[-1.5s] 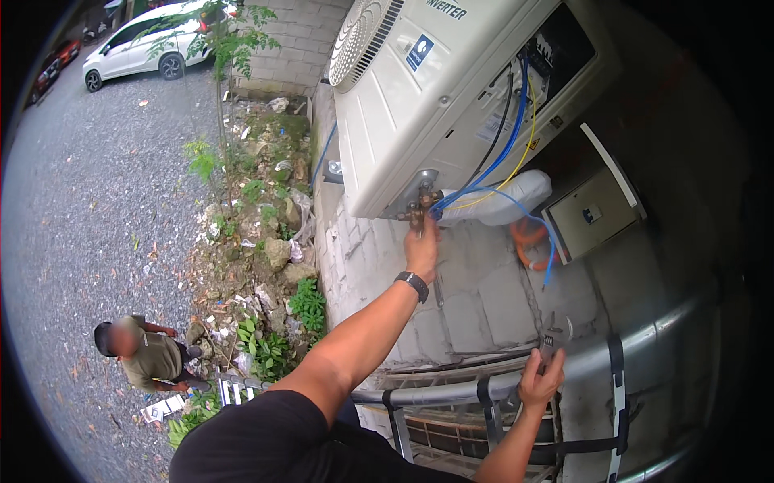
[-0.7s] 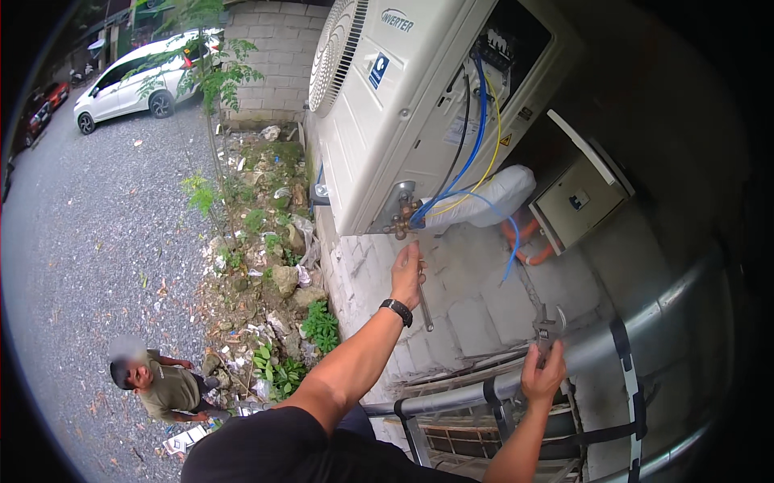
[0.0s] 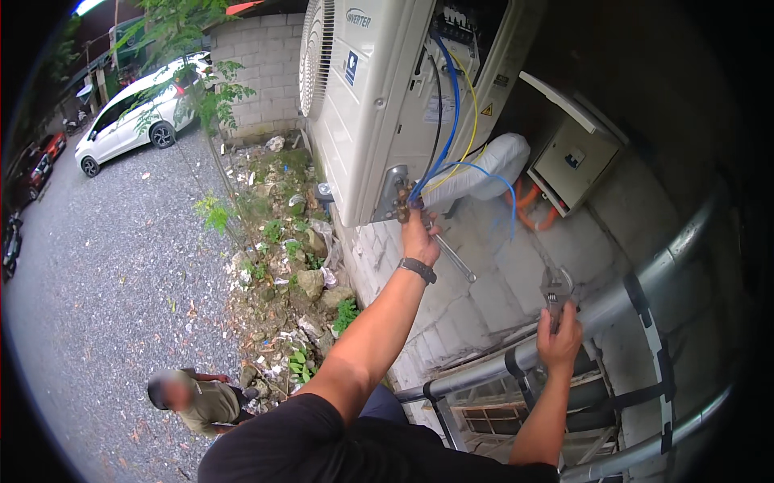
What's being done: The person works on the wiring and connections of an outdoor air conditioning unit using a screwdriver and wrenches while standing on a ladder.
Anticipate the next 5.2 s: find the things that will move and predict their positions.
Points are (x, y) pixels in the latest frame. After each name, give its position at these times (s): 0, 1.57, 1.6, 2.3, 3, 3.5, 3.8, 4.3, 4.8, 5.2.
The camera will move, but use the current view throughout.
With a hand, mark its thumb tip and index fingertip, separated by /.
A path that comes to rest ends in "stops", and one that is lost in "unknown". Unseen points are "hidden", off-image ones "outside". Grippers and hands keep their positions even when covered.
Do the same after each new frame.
slim silver adjustable wrench: (451, 254) (441, 293) (437, 297) (455, 253) (457, 249) (455, 251) (453, 252) (461, 242) (450, 280) (444, 279)
white-wrapped pipe with colored wires: (455, 185) (455, 185) (455, 185) (455, 185) (455, 185) (455, 185) (455, 185) (462, 186) (461, 198) (458, 203)
left hand: (413, 200)/(417, 204) (417, 237)/(423, 240) (419, 236)/(425, 239) (413, 207)/(416, 210) (409, 207)/(414, 206) (410, 207)/(414, 203) (409, 203)/(415, 203) (420, 201)/(425, 200) (412, 223)/(420, 224) (417, 226)/(422, 221)

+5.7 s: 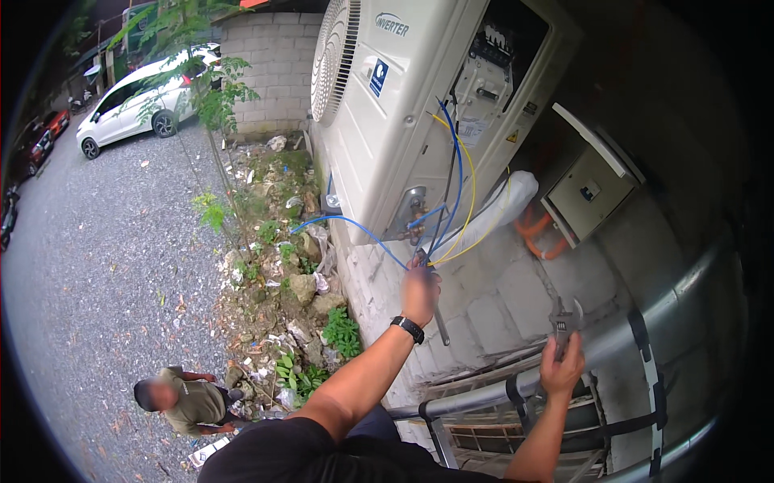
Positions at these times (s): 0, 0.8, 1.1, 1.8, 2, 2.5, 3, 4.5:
slim silver adjustable wrench: (439, 321) (451, 300) (435, 302) (341, 379) (337, 388) (337, 405) (303, 393) (256, 414)
wide-jaw adjustable wrench: (562, 330) (559, 329) (556, 327) (548, 329) (417, 359) (332, 371) (311, 382) (238, 404)
white-wrapped pipe with colored wires: (467, 237) (495, 210) (476, 215) (464, 224) stops
left hand: (418, 259)/(424, 257) (443, 227)/(446, 226) (423, 241)/(426, 241) (317, 332)/(332, 338) (303, 340)/(320, 346) (298, 356)/(305, 357) (307, 388)/(317, 386) (241, 396)/(248, 401)
right hand: (553, 341)/(570, 327) (546, 340)/(565, 326) (546, 338)/(565, 325) (532, 342)/(543, 331) (414, 373)/(417, 361) (318, 396)/(333, 371) (305, 406)/(310, 378) (326, 372)/(330, 349)

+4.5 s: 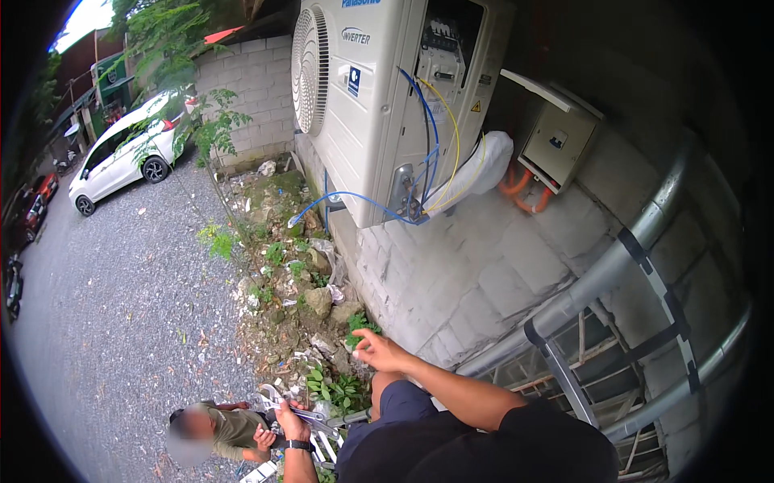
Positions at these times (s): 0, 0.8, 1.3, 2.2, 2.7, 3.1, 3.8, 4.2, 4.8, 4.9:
slim silver adjustable wrench: (296, 413) (265, 440) (253, 443) hidden hidden hidden hidden hidden hidden hidden
wide-jaw adjustable wrench: (278, 406) (268, 438) (255, 442) hidden hidden hidden hidden hidden hidden hidden
white-wrapped pipe with colored wires: (456, 190) (460, 190) (459, 200) (439, 217) (448, 202) (452, 209) (495, 221) (475, 224) (471, 237) (461, 226)
left hand: (280, 398)/(287, 402) (274, 439)/(269, 436) (246, 431)/(232, 428) (272, 432)/(264, 428) (455, 221)/(443, 201) (451, 237)/(422, 216) (494, 250)/(477, 244) (458, 248)/(451, 230) (400, 278)/(387, 281) (383, 261)/(362, 250)
right hand: (358, 352)/(358, 332) (446, 182)/(476, 192) (451, 189)/(474, 192) (428, 215)/(460, 206) (428, 214)/(459, 209) (483, 148)/(504, 164) (492, 162)/(504, 159) (489, 158)/(492, 161) (483, 164)/(519, 155) (469, 164)/(500, 143)

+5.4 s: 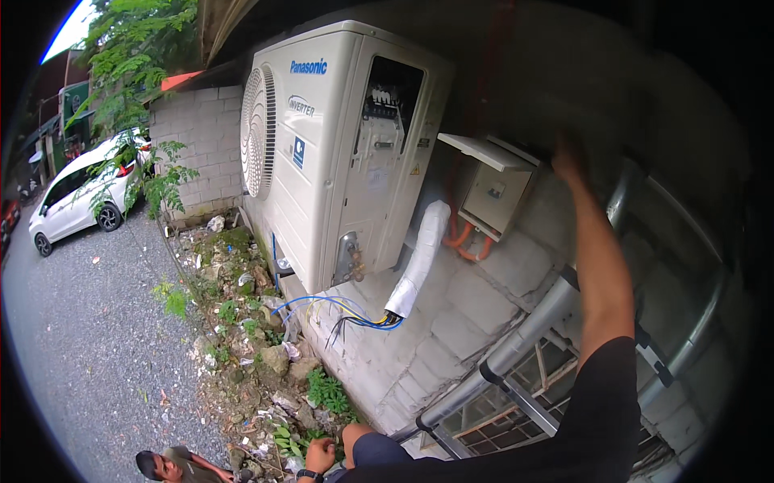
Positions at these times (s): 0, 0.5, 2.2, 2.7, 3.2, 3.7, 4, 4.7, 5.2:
blue-handled screwdriver: hidden hidden (550, 230) (536, 248) (535, 248) (529, 246) (529, 247) (536, 244) (524, 349)
left hand: (329, 444)/(328, 438) (288, 438)/(287, 433) outside (394, 333)/(385, 307) (416, 323)/(398, 319) (392, 325)/(371, 303) (400, 194)/(379, 145) outside (381, 402)/(381, 389)
right hand: (557, 143)/(557, 124) (553, 161)/(558, 149) (567, 253)/(567, 232) (565, 260)/(562, 243) (561, 259)/(560, 242) (560, 262)/(559, 247) (556, 257)/(556, 242) (552, 256)/(561, 243) (510, 356)/(508, 355)

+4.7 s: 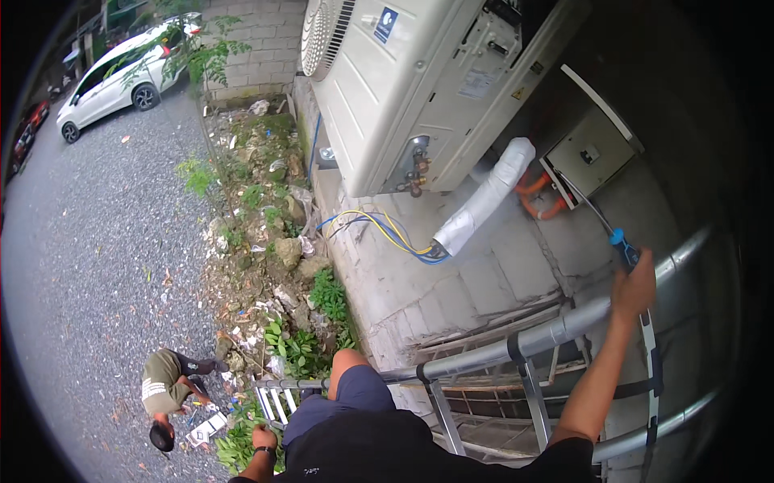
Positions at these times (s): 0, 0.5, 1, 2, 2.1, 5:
blue-handled screwdriver: (617, 237) (567, 347) (515, 373) (232, 370) (241, 368) hidden
left hand: (269, 423)/(266, 420) (394, 344)/(398, 328) (510, 379)/(516, 379) (240, 370)/(239, 370) (249, 368)/(247, 368) (235, 388)/(228, 383)
right hand: (626, 258)/(641, 250) (552, 350)/(549, 347) (484, 391)/(513, 381) (530, 361)/(543, 359) (531, 360)/(541, 359) unknown

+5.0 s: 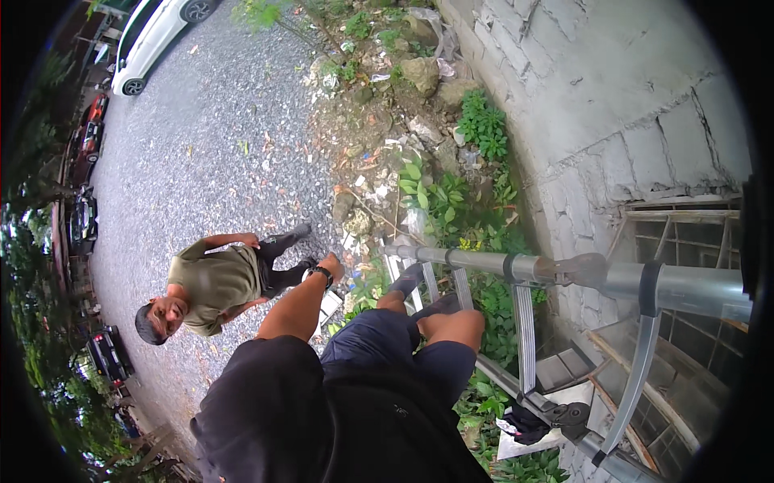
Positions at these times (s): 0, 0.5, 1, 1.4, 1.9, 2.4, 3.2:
left hand: (336, 267)/(326, 259) (357, 244)/(349, 240) (315, 244)/(309, 242) (372, 175)/(369, 170) (332, 192)/(334, 187) (279, 183)/(277, 181) (319, 217)/(320, 208)

